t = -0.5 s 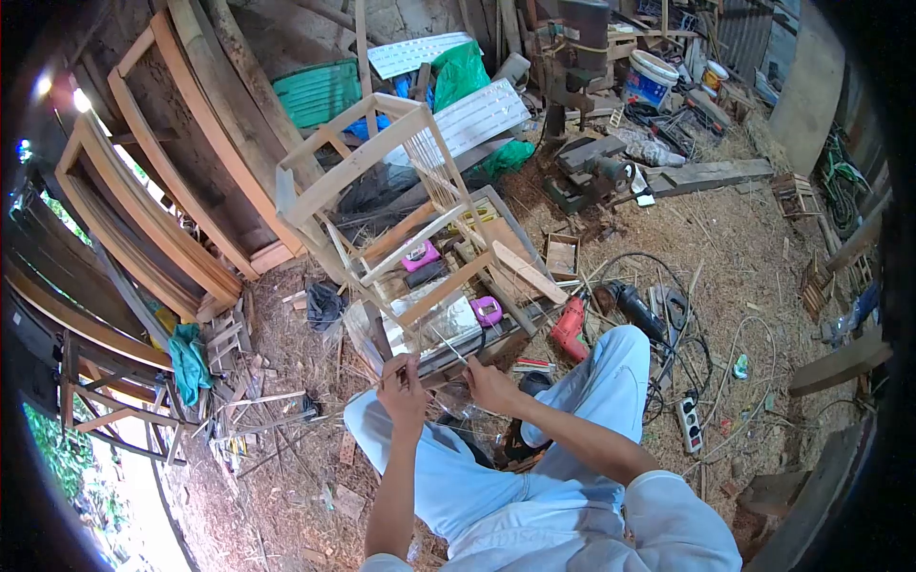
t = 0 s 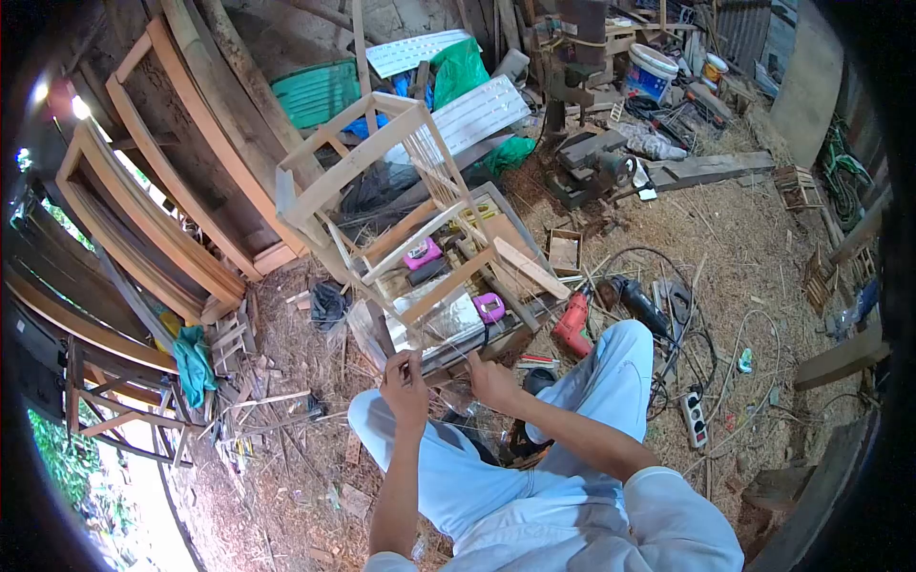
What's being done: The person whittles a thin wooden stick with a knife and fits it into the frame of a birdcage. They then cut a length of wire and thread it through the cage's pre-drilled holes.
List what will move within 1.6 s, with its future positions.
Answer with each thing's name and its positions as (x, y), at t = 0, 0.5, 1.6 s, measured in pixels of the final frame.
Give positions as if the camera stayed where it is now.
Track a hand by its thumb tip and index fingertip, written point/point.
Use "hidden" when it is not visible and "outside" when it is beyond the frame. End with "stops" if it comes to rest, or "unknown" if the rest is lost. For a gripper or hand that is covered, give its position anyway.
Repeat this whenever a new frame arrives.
thin wooden stick: (409, 355) (401, 358) (430, 374)
left hand: (415, 355)/(410, 352) (398, 355)/(397, 354) (427, 375)/(431, 374)
right hand: (475, 369)/(475, 358) (475, 358)/(478, 349) (456, 349)/(465, 346)

